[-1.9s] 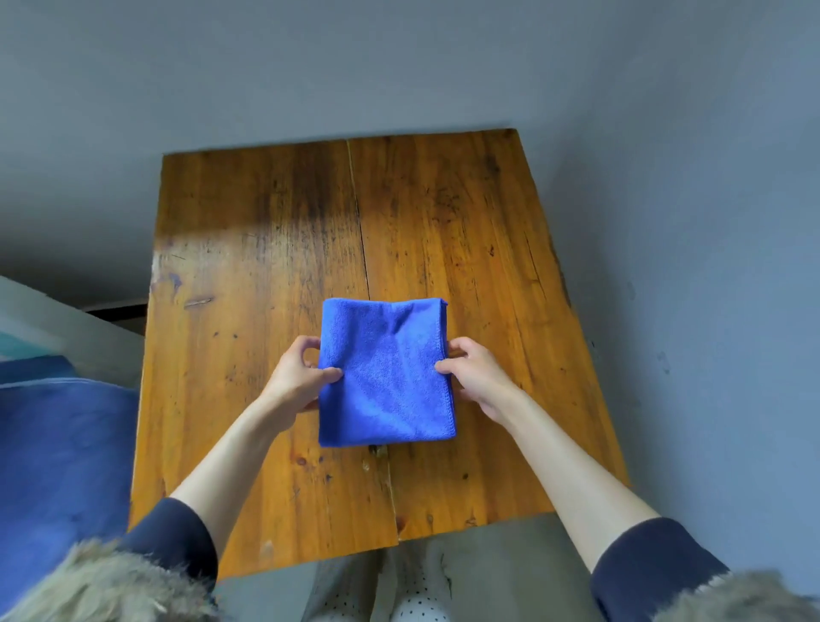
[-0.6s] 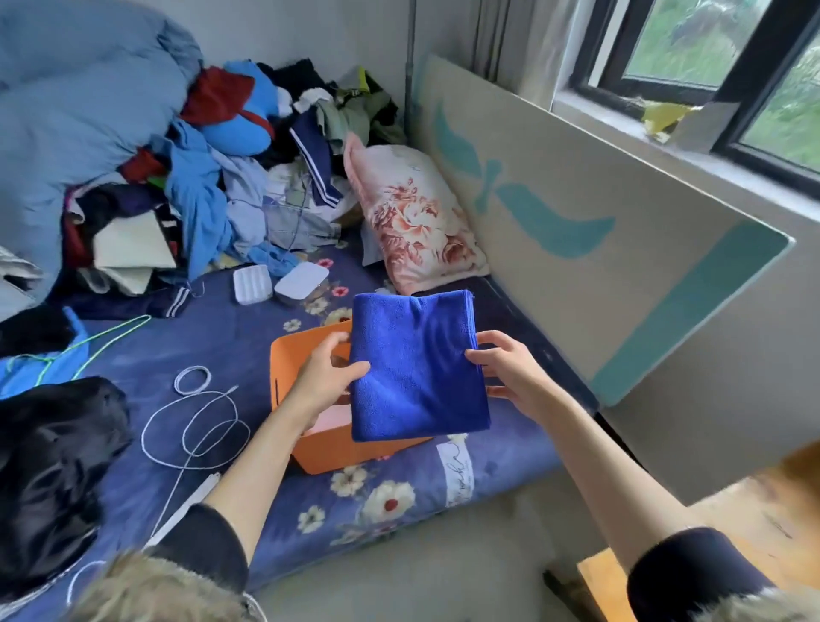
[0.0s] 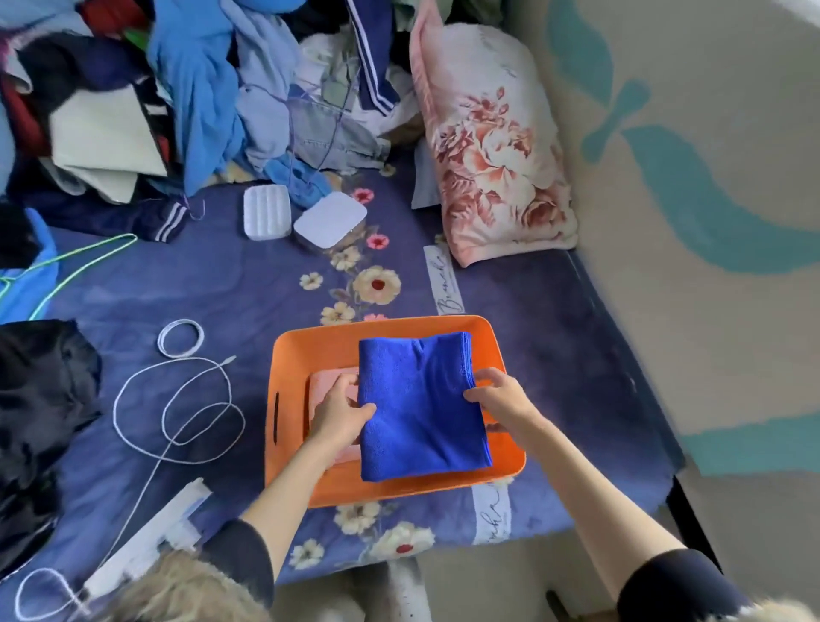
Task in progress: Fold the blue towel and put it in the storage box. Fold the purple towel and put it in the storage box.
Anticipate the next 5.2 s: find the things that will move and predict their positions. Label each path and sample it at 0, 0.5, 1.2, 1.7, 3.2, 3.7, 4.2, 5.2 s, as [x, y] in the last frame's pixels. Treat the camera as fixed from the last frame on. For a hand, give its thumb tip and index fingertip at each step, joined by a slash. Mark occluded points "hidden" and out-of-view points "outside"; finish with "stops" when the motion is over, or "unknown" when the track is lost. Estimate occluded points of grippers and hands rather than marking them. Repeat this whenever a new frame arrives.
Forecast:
blue towel: [422, 405] [426, 404] [423, 400] [424, 401] [445, 388] stops
left hand: [371, 405]/[366, 380] [398, 413]/[390, 395] [415, 452]/[419, 399] [416, 443]/[419, 384] outside unknown
right hand: [465, 392]/[465, 375] [453, 398]/[454, 388] [445, 430]/[439, 387] [440, 433]/[440, 377] outside unknown

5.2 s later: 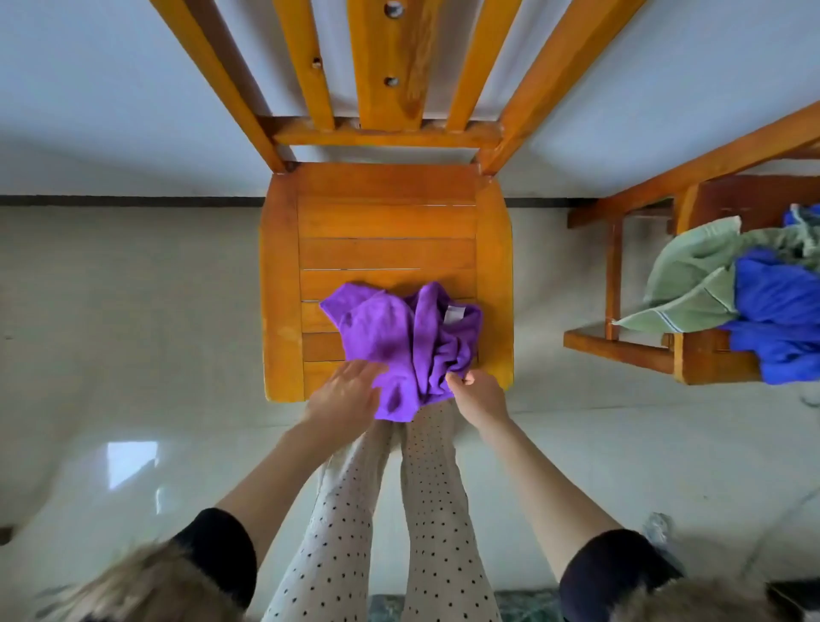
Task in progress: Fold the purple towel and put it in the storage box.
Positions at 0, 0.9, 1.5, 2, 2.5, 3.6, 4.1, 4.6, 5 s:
purple towel: [404, 344] [493, 369] hidden hidden hidden hidden outside outside outside
left hand: [375, 381]/[385, 356] [497, 281]/[492, 262] unknown
right hand: [451, 375]/[459, 397] [547, 272]/[538, 271] unknown

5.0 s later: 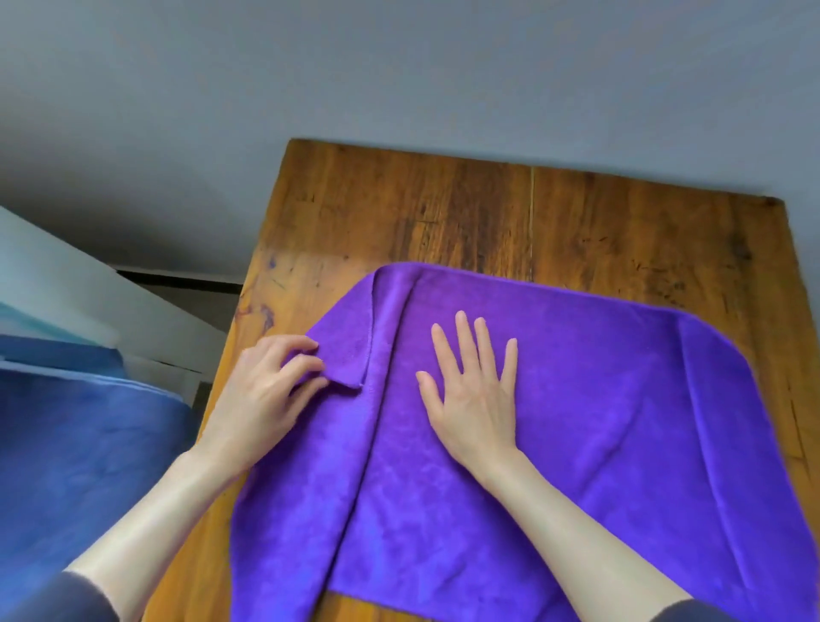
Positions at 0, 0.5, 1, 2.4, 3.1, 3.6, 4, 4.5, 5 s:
purple towel: [525, 455] [479, 438] [465, 450] [548, 435] [559, 445] [615, 461] [583, 448] [624, 462] [496, 460]
left hand: [329, 377]/[319, 368] [244, 253]/[226, 228] [335, 355]/[335, 305] [653, 433]/[641, 384] [657, 432]/[639, 383] [717, 411]/[727, 395] [803, 443]/[762, 409] [759, 363]/[773, 368] [544, 304]/[543, 288]
right hand: [426, 376]/[441, 332] [425, 373]/[443, 333] [425, 364]/[440, 319] [780, 411]/[799, 424] outside [800, 455]/[779, 449] [798, 502]/[806, 482] outside [576, 517]/[597, 526]

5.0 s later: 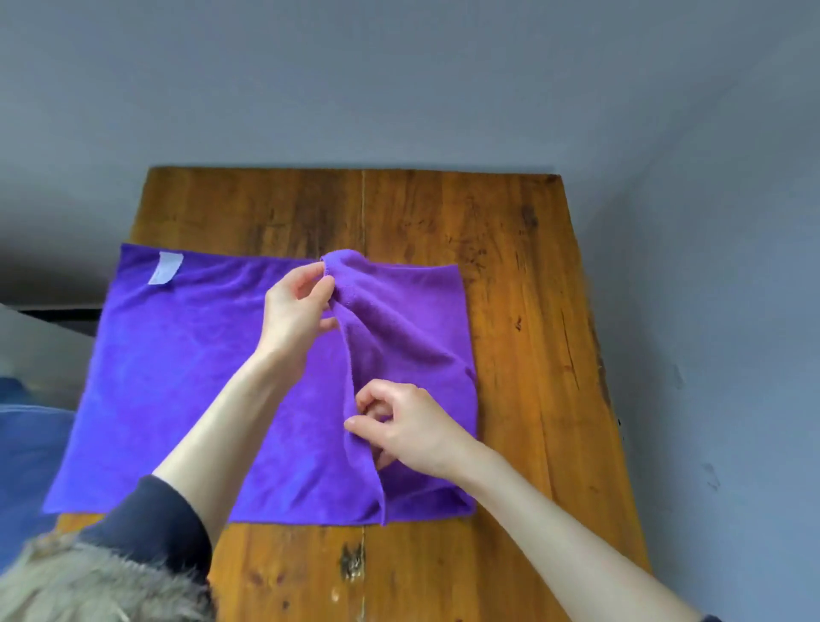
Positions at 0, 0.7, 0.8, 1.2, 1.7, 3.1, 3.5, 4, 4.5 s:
purple towel: [288, 391] [279, 388] [296, 385] [409, 388] [472, 422] [508, 445] [489, 399] [472, 400] [472, 405]
left hand: [329, 276]/[334, 265] [299, 408]/[274, 372] [312, 407]/[289, 369] [421, 391]/[408, 361] [445, 400]/[447, 394] [371, 354]/[381, 363] [357, 270]/[359, 276] [362, 280]/[362, 279] [353, 287]/[354, 288]
right hand: [345, 420]/[353, 421] [390, 381]/[401, 329] [403, 387]/[417, 334] [508, 450]/[529, 411] [567, 407]/[571, 393] [658, 359]/[660, 359] [603, 266]/[595, 269] [550, 272]/[545, 274] [566, 272]/[561, 270]

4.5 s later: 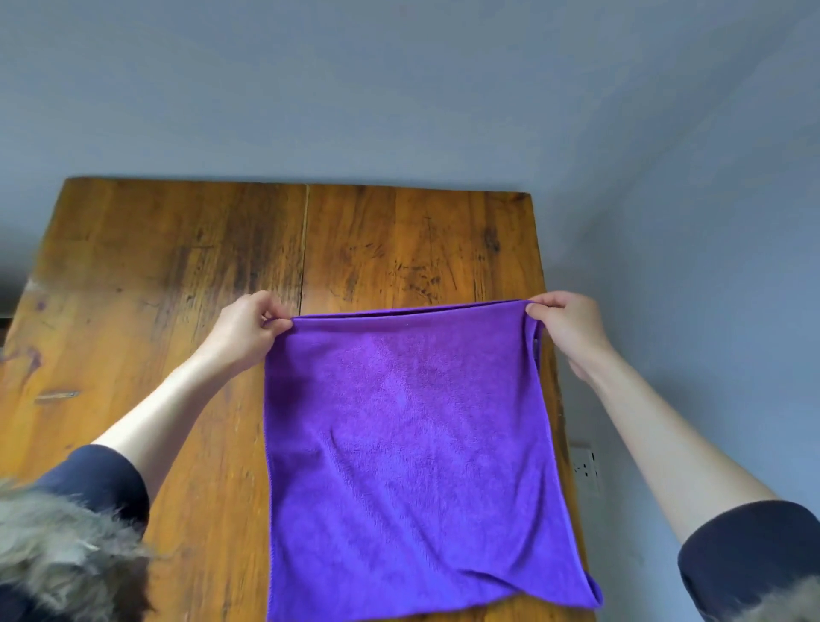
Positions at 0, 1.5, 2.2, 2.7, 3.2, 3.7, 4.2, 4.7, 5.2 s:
purple towel: [413, 459] hidden outside [57, 336] outside [266, 564] [285, 575] [313, 510] [316, 498]

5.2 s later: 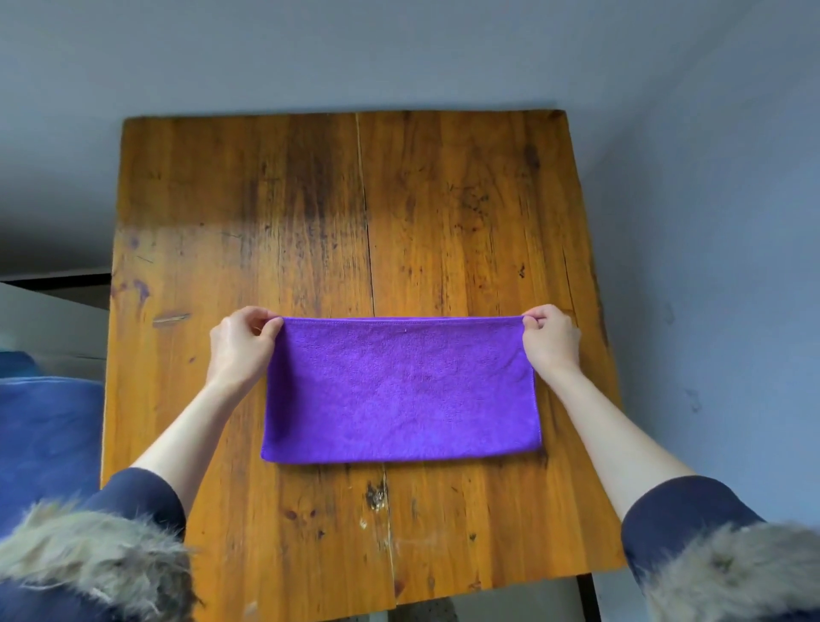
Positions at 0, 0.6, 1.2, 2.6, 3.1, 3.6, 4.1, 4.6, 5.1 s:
purple towel: [402, 389] [401, 385] [401, 385] [377, 386] [337, 364] [398, 365] [403, 365] [417, 368] [409, 364]
left hand: [275, 315]/[277, 318] [361, 371]/[363, 334] [342, 366]/[344, 328] [251, 368]/[250, 362] [210, 330]/[222, 321] [389, 353]/[398, 309] [447, 378]/[451, 332] [395, 375]/[401, 338] [413, 351]/[407, 307]
right hand: [534, 315]/[526, 314] [424, 381]/[429, 343] [478, 363]/[497, 329] [345, 404]/[363, 362] [311, 360]/[325, 315] [459, 404]/[448, 392] [471, 413]/[455, 405] [455, 373]/[465, 380] [472, 327]/[468, 336]

